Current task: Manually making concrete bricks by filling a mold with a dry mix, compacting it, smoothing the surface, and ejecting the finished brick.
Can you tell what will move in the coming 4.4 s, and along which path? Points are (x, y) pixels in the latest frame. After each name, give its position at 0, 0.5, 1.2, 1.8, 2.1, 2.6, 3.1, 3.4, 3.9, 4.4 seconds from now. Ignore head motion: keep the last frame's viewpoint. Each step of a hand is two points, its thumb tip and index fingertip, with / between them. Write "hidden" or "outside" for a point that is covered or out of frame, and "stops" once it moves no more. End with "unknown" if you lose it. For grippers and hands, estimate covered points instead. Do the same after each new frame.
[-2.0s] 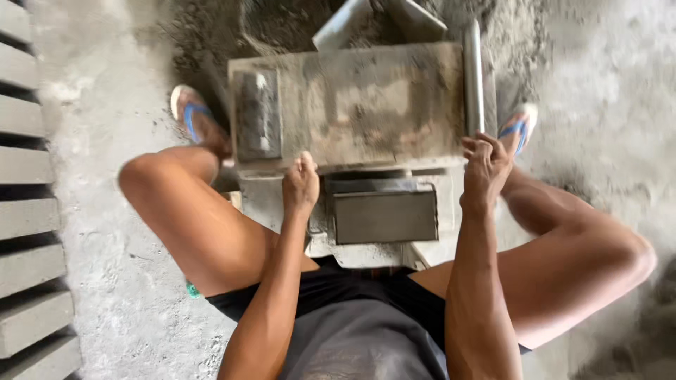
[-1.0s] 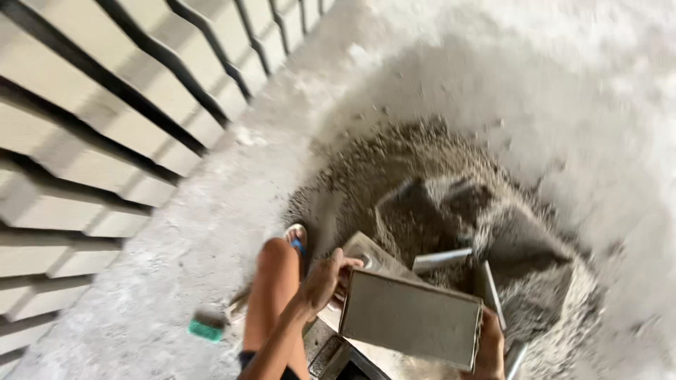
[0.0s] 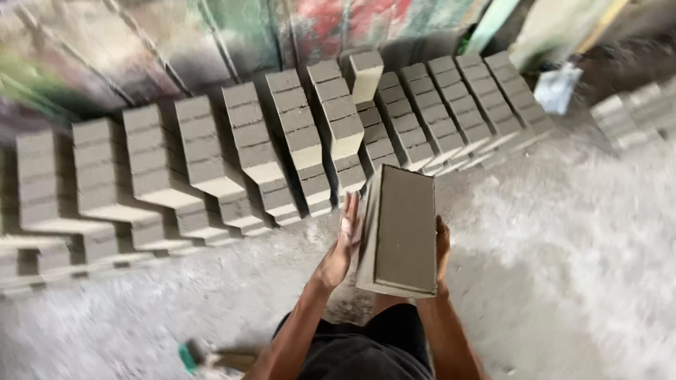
fresh concrete brick: (401, 230) (461, 28) (383, 73) (371, 77) (373, 85) (377, 83) (377, 83) (377, 83) hidden hidden
black-faced wooden base plate: hidden (418, 76) (391, 106) (375, 105) (377, 113) (381, 117) (377, 144) (271, 227) outside outside
left hand: (344, 222)/(351, 196) (413, 29)/(408, 7) (364, 89)/(362, 87) (359, 93)/(352, 97) (359, 85)/(354, 93) (363, 126)/(361, 129) (349, 163)/(349, 154) (269, 287)/(273, 287) outside outside
right hand: (436, 229)/(423, 225) (495, 76)/(473, 55) (392, 78)/(383, 82) (381, 87)/(374, 94) (387, 101)/(383, 106) (395, 103)/(389, 109) (373, 118)/(373, 119) (259, 205)/(259, 202) outside/(132, 378) (174, 357)/(169, 364)

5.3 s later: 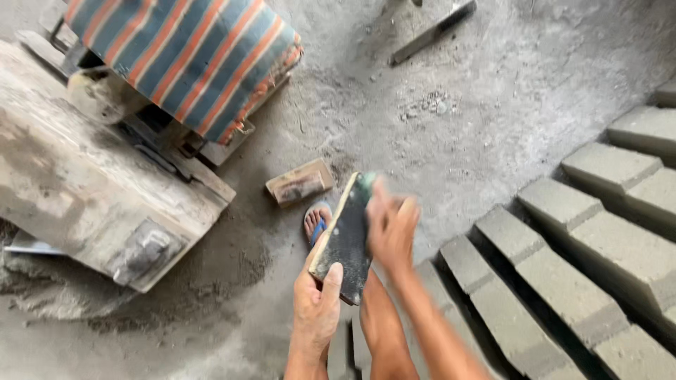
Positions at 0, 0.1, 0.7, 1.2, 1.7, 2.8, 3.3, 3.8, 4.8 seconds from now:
black-faced wooden base plate: (345, 239) (349, 237) (334, 246) (359, 285) (341, 287) outside outside outside (42, 145)
green scrub brush: (369, 185) (355, 229) (388, 198) (340, 224) (369, 220) hidden hidden hidden hidden
left hand: (337, 269)/(333, 240) (336, 269)/(334, 240) (319, 280)/(317, 255) (330, 278)/(336, 255) (340, 293)/(343, 295) outside outside outside (15, 184)/(47, 210)
right hand: (374, 217)/(377, 193) (363, 248)/(369, 220) (389, 214)/(379, 199) (359, 250)/(343, 213) (371, 244)/(375, 220) outside unknown

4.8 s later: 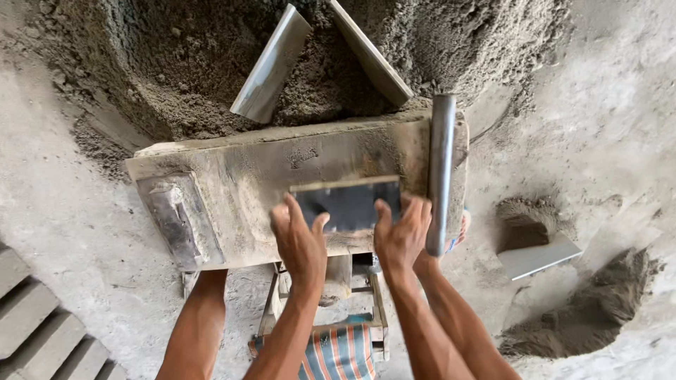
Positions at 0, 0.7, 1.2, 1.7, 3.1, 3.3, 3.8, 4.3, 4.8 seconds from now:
black-faced wooden base plate: (346, 205) (322, 190) stops
steel brick mold with handles: (357, 264) (357, 264) (357, 264) (357, 264) (357, 264) (357, 264) (343, 247) (326, 257) (323, 201)
wooden stool with striped seat: (330, 350) (330, 350) (328, 344) (340, 333) (340, 333) (340, 333) (340, 333) (340, 333) hidden
left hand: (325, 218)/(290, 197) (267, 244)/(239, 226) (259, 312)/(263, 313) (301, 322)/(306, 319) (297, 277)/(300, 266) (279, 254)/(274, 258) (281, 244)/(279, 239) (203, 260)/(225, 257) (180, 166)/(189, 165)
right hand: (378, 207)/(402, 205) (374, 229)/(390, 215) (377, 324)/(388, 310) (408, 332)/(416, 302) (382, 294)/(382, 279) (400, 251)/(409, 235) (401, 228)/(400, 232) (438, 245)/(419, 256) (420, 153)/(424, 139)

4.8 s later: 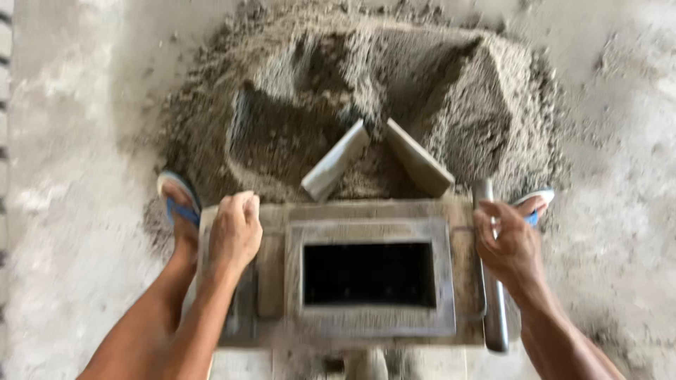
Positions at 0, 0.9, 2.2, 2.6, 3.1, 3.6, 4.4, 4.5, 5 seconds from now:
metal scoop plate: (335, 160) (288, 133) (317, 124) (349, 148) (361, 247) (322, 205) (387, 253) (390, 243) (267, 160)
metal scoop plate: (418, 158) (403, 133) (473, 126) (462, 142) (391, 333) (358, 241) (377, 277) (379, 276) (484, 175)
left hand: (257, 198)/(258, 206) (284, 152)/(278, 162) (311, 181)/(318, 170) (323, 196)/(324, 185) (331, 252)/(351, 245) (315, 266)/(304, 243) (351, 273)/(369, 267) (337, 265)/(360, 250) (257, 186)/(251, 165)
right hand: (468, 209)/(468, 203) (411, 135)/(418, 152) (459, 153)/(440, 176) (476, 196)/(455, 219) (444, 324)/(428, 323) (413, 258)/(382, 250) (426, 300)/(421, 304) (454, 293)/(432, 283) (484, 191)/(479, 202)

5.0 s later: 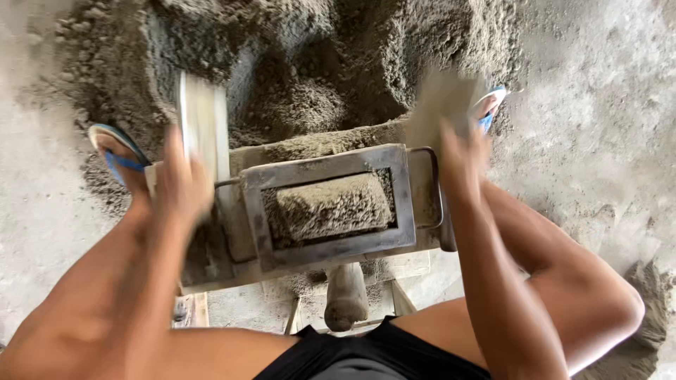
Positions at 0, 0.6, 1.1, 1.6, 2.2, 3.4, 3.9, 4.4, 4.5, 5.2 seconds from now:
metal scoop plate: (203, 127) (297, 75) stops
metal scoop plate: (444, 111) (385, 70) stops
wooden tamping block with handle: (190, 310) (190, 310) (190, 310) (150, 312) (297, 270) (336, 237) (333, 229) (325, 228) (321, 220) (328, 219)
steel pipe: (447, 230) (447, 230) (447, 230) (447, 230) (447, 230) (415, 249) (374, 266) (387, 283) (392, 226) (373, 258)
left hand: (198, 161)/(185, 137) (226, 91)/(224, 90) (173, 291)/(144, 289) (163, 306)/(149, 303) (342, 279)/(310, 246) (335, 267)/(311, 194) (302, 269)/(288, 203) (300, 260)/(285, 200) (300, 265)/(285, 201) (297, 269)/(285, 204)
right hand: (444, 134)/(439, 144) (396, 72)/(400, 83) (33, 295)/(25, 288) (34, 332)/(25, 329) (467, 166)/(469, 160) (412, 304)/(420, 305) (395, 258)/(378, 265) (354, 267)/(356, 294) (356, 274)/(358, 295) (363, 268)/(363, 286)

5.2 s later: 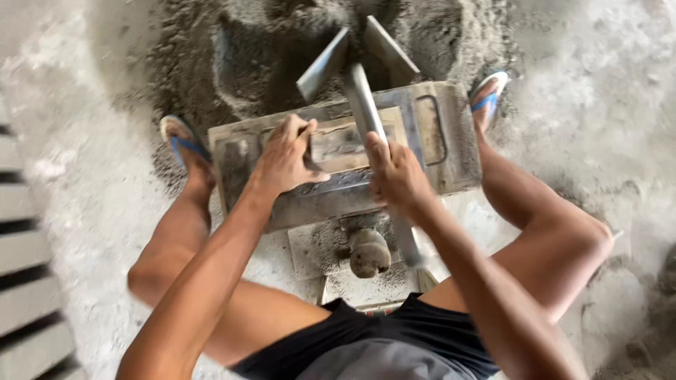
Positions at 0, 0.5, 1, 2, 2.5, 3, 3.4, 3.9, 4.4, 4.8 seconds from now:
wooden tamping block with handle: (349, 142) (365, 135) (366, 134) (209, 223) hidden hidden hidden (228, 272) (228, 272) hidden
steel pipe: (386, 169) (440, 165) (424, 104) hidden hidden (409, 122) stops
flat light-gray scraper plate: (618, 236) (618, 236) (618, 236) hidden hidden (609, 256) (577, 246) (561, 33) (332, 55) (352, 87)
left hand: (325, 187)/(315, 130) (373, 166)/(356, 121) (376, 158)/(368, 129) (225, 220)/(199, 220) (336, 110)/(329, 103) (632, 233)/(629, 221) (611, 216)/(609, 209) (376, 31)/(375, 26) (247, 62)/(255, 60) (270, 53)/(280, 53)
right hand: (375, 150)/(376, 169) (434, 137)/(427, 172) (412, 131)/(395, 126) (219, 242)/(215, 227) (399, 109)/(399, 79) (639, 251)/(643, 242) (581, 256)/(580, 257) (564, 46)/(574, 53) (336, 46)/(344, 50) (350, 70)/(357, 75)

